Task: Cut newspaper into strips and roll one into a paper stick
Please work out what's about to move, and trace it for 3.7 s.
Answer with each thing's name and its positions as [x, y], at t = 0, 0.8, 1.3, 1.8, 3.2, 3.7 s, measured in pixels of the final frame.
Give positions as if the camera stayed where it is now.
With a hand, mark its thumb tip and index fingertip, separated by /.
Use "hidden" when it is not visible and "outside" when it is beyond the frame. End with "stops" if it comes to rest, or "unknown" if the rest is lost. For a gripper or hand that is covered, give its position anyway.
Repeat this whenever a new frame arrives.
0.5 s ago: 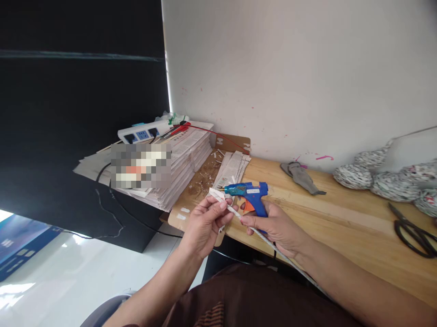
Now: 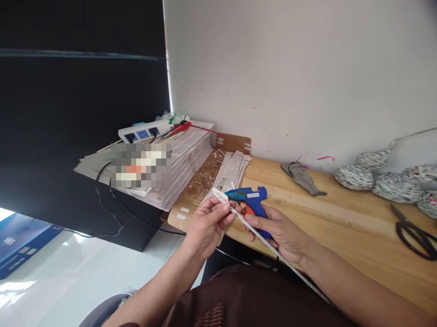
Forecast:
blue hot glue gun: [251, 198] [260, 200] [288, 199] [282, 205] [280, 208] [281, 209]
long rolled newspaper stick: [265, 242] [273, 245] stops
right hand: [246, 217]/[241, 212] [253, 218]/[249, 215] [277, 217]/[269, 216] [271, 227]/[262, 219] [272, 229]/[272, 238] [272, 230]/[271, 237]

